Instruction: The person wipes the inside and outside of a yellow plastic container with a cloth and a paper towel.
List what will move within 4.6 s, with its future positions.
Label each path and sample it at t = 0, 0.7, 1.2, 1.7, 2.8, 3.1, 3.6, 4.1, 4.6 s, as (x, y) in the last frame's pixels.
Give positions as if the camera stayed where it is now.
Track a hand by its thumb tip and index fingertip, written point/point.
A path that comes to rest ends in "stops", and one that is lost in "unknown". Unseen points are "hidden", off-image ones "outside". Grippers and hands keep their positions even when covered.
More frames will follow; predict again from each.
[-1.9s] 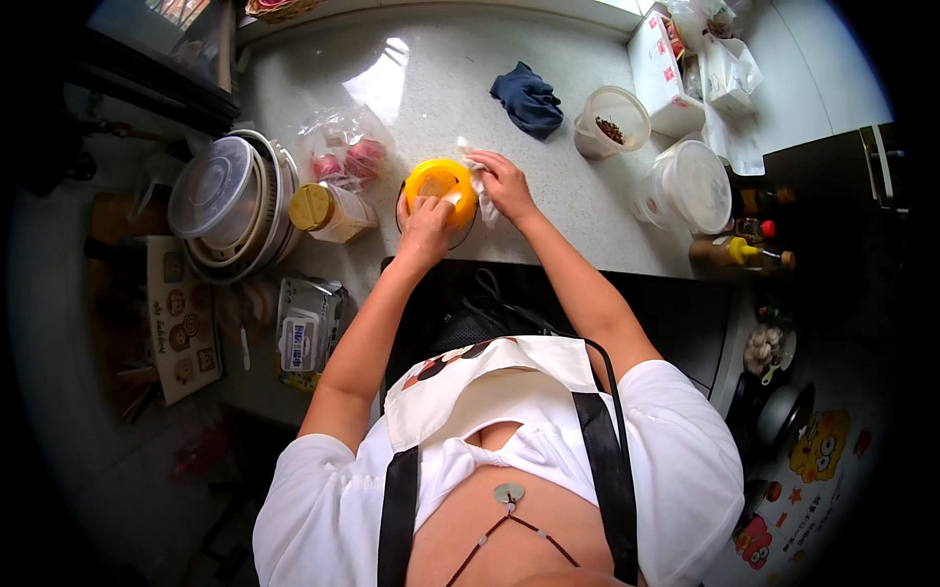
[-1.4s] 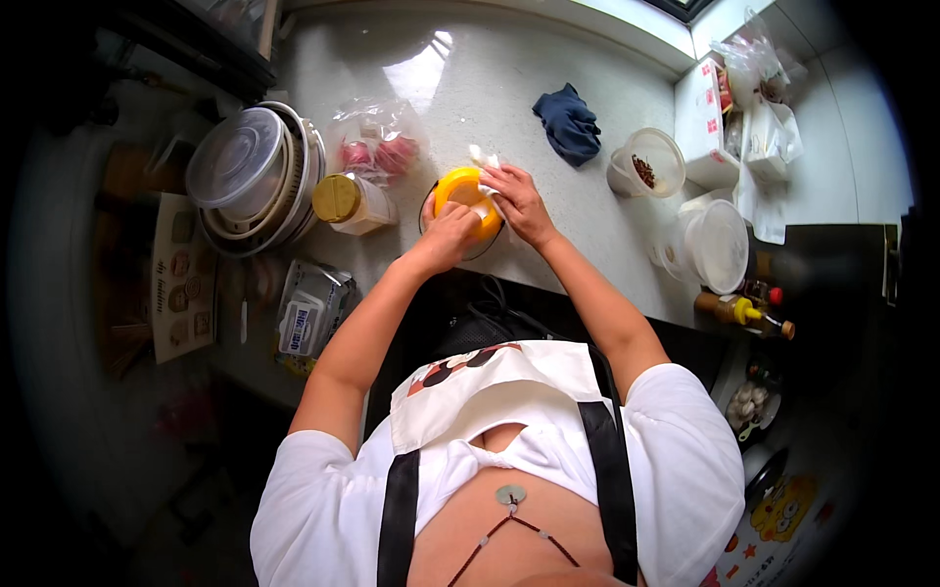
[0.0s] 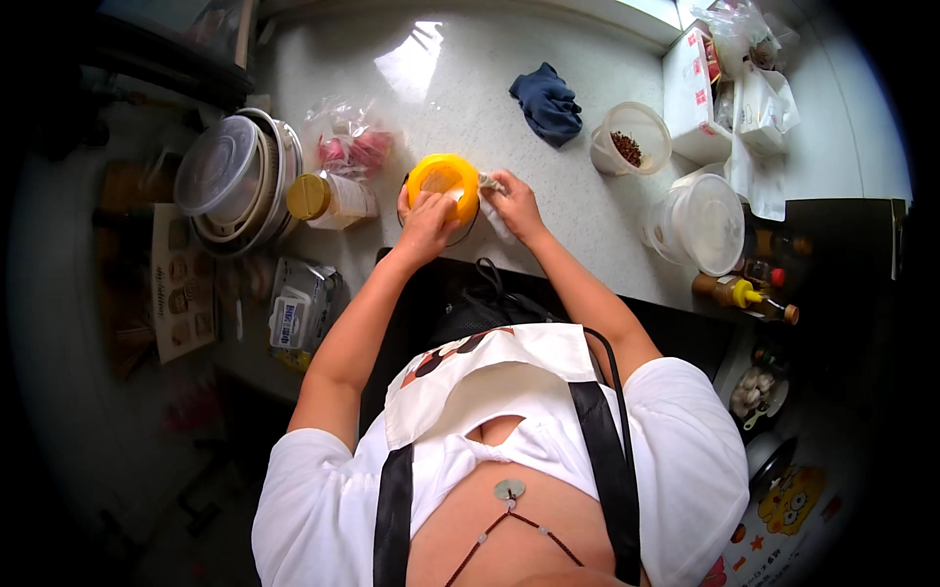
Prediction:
yellow pumpkin bucket with black handle: (442, 191) (460, 178) (453, 173) (450, 173) (456, 174) (455, 173) (458, 174) (460, 190) (456, 192)
white paper towel: (492, 203) (489, 164) (469, 174) (472, 178) (517, 192) (507, 174) (515, 164) (477, 152) (463, 175)
left hand: (455, 223)/(451, 210) (451, 208)/(455, 182) (465, 207)/(462, 193) (467, 204)/(462, 191) (470, 206)/(468, 187) (453, 196)/(447, 193) (425, 204)/(418, 202) (436, 175)/(432, 155) (432, 179)/(433, 159)
right hand: (486, 189)/(486, 184) (495, 169)/(488, 151) (475, 189)/(467, 175) (471, 157)/(465, 150) (513, 164)/(504, 154) (509, 150)/(502, 134) (519, 146)/(521, 137) (491, 169)/(484, 162) (475, 189)/(467, 182)

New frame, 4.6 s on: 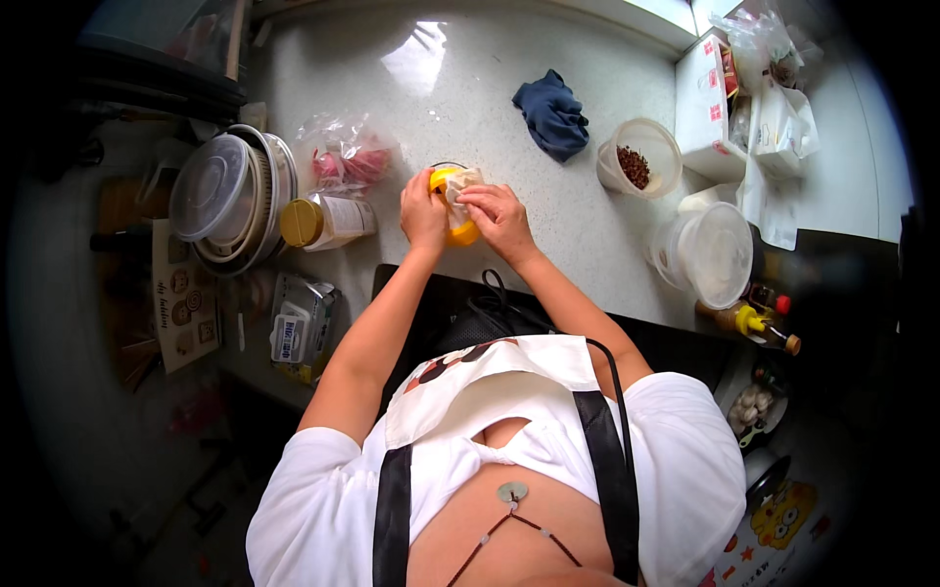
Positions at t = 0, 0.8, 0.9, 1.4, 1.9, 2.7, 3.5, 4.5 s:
yellow pumpkin bucket with black handle: (455, 205) (463, 208) (464, 206) (468, 202) (468, 197) (473, 197) (474, 184) (471, 176)
white paper towel: (461, 191) (473, 169) (476, 167) (509, 184) (491, 213) (491, 168) (517, 209) (508, 188)
left hand: (431, 191)/(431, 170) (434, 192)/(441, 171) (432, 190)/(439, 169) (437, 184)/(442, 165) (440, 179)/(440, 163) (458, 187)/(454, 181) (461, 183)/(457, 180) (466, 188)/(450, 194)
right hand: (474, 205)/(465, 198) (474, 166)/(465, 167) (482, 169)/(477, 170) (528, 178)/(525, 171) (501, 231)/(497, 225) (503, 191)/(494, 181) (516, 195)/(518, 181) (514, 156)/(516, 163)

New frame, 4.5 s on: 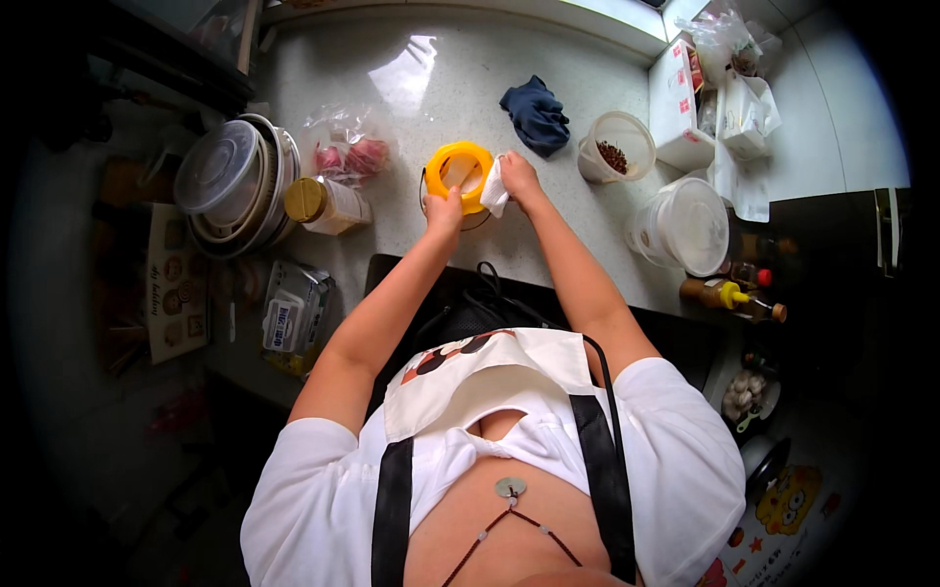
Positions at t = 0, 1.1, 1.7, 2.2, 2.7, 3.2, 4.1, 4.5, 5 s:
yellow pumpkin bucket with black handle: (460, 178) (465, 175) (456, 192) (458, 196) (465, 198) (466, 195) (477, 182) stops
white paper towel: (495, 188) (499, 228) (494, 226) (497, 195) (451, 159) (504, 216) (517, 242) (523, 226) (499, 197)
left hand: (455, 189)/(439, 197) (452, 182)/(443, 183) (434, 183)/(419, 180) (439, 190)/(423, 181) (446, 192)/(430, 181) (444, 188)/(429, 180) (430, 197)/(420, 180) (446, 201)/(448, 202) (452, 185)/(457, 191)
right hand: (500, 157)/(502, 164) (498, 215)/(500, 211) (499, 225)/(494, 217) (499, 215)/(495, 191) (459, 154)/(447, 157) (504, 185)/(496, 179) (524, 223)/(518, 215) (531, 205)/(533, 197) (503, 196)/(506, 183)

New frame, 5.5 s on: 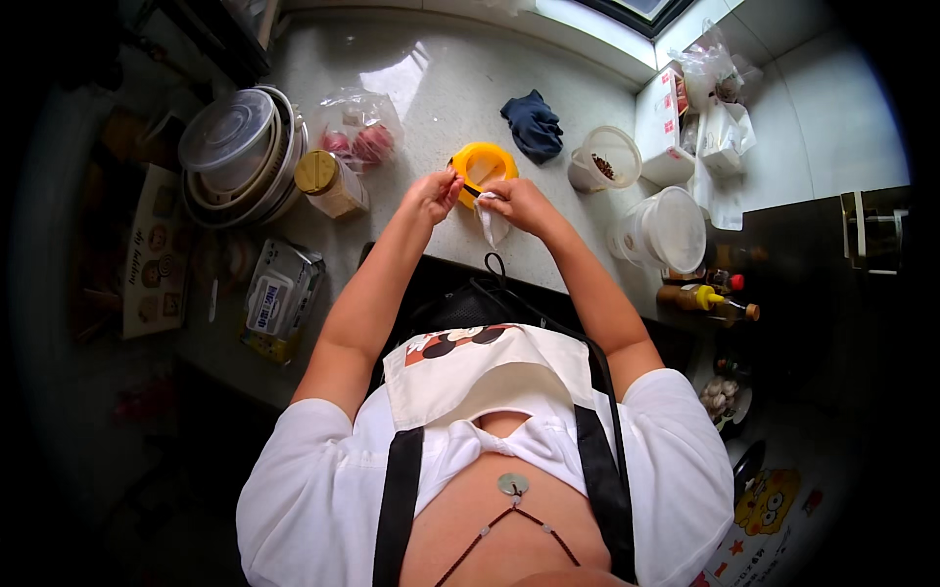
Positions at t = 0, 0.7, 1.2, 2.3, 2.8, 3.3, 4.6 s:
yellow pumpkin bucket with black handle: (483, 175) (492, 173) (491, 173) (497, 199) (497, 200) (497, 201) (489, 201)
white paper towel: (491, 217) (488, 211) (504, 213) (537, 166) (517, 186) (513, 203) (512, 226)
left hand: (449, 167)/(453, 170) (474, 160)/(479, 172) (462, 152)/(463, 167) (484, 172)/(490, 162) (474, 178)/(476, 172) (468, 176)/(471, 174) (495, 191)/(500, 187)
right hand: (482, 206)/(486, 201) (486, 194)/(488, 192) (500, 208)/(496, 201) (553, 161)/(553, 152) (519, 166)/(521, 166) (499, 183)/(504, 184) (510, 218)/(509, 205)

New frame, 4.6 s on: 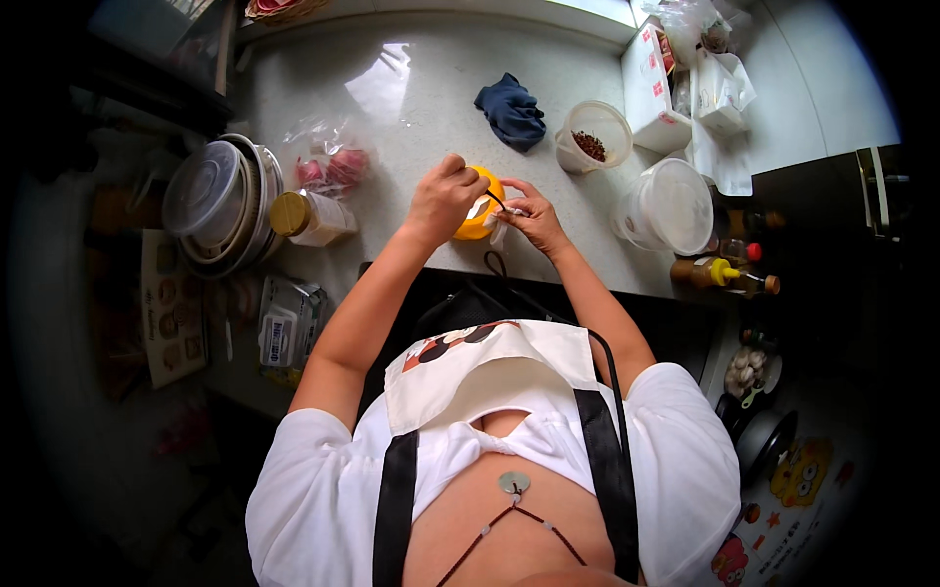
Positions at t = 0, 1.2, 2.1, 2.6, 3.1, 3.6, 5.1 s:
yellow pumpkin bucket with black handle: (473, 204) (475, 206) (473, 209) (475, 210) (481, 170) (559, 32) outside
white paper towel: (504, 223) (542, 228) (534, 219) (528, 214) hidden hidden hidden
left hand: (476, 194)/(480, 189) (450, 180)/(445, 163) (443, 211)/(442, 199) (442, 209)/(440, 202) (444, 152)/(443, 145) (522, 4)/outside (562, 15)/(554, 1)
right hand: (500, 216)/(498, 202) (542, 196)/(542, 193) (498, 190)/(498, 181) (508, 192)/(510, 178) (530, 140)/(536, 135) outside outside

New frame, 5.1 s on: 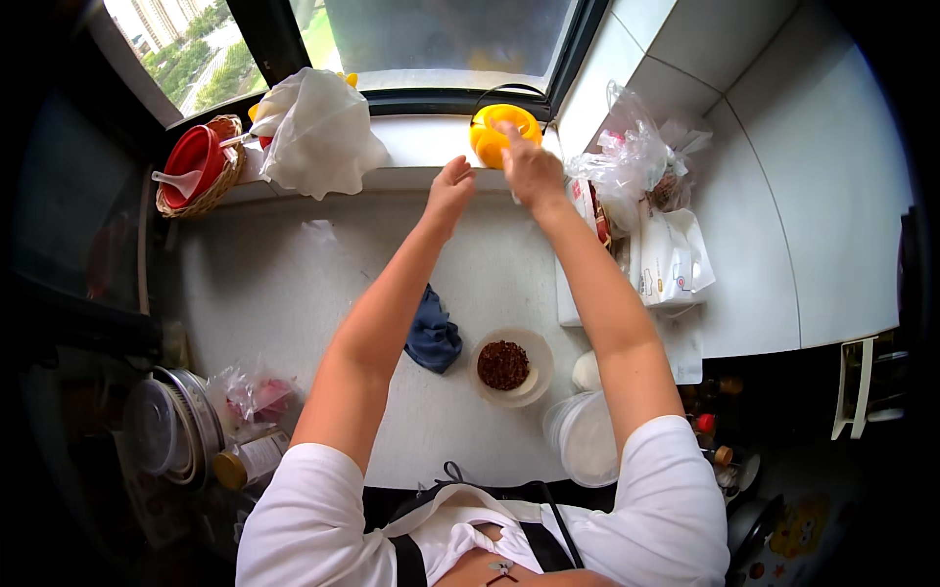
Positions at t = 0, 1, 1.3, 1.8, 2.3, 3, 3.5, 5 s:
yellow pumpkin bucket with black handle: (504, 135) (525, 130) stops
white paper towel: hidden (527, 222) (539, 251) (517, 419) (513, 414) (511, 386) (496, 326) (460, 249)
clear plastic tub of brown spices: (511, 367) (511, 367) (511, 367) (511, 367) (518, 343) (520, 329) (493, 262) (456, 113)
left hand: (474, 180)/(467, 157) (439, 222)/(443, 205) (432, 278)/(436, 264) (438, 369)/(444, 353) (415, 383)/(422, 368) (422, 369)/(428, 356) (414, 297)/(419, 281) (394, 215)/(392, 197)
right hand: (505, 150)/(509, 117) (504, 197)/(503, 177) (508, 224)/(510, 216) (510, 381)/(514, 377) (525, 370)/(521, 372) (533, 348)/(528, 346) (511, 281)/(510, 285) (447, 209)/(452, 199)

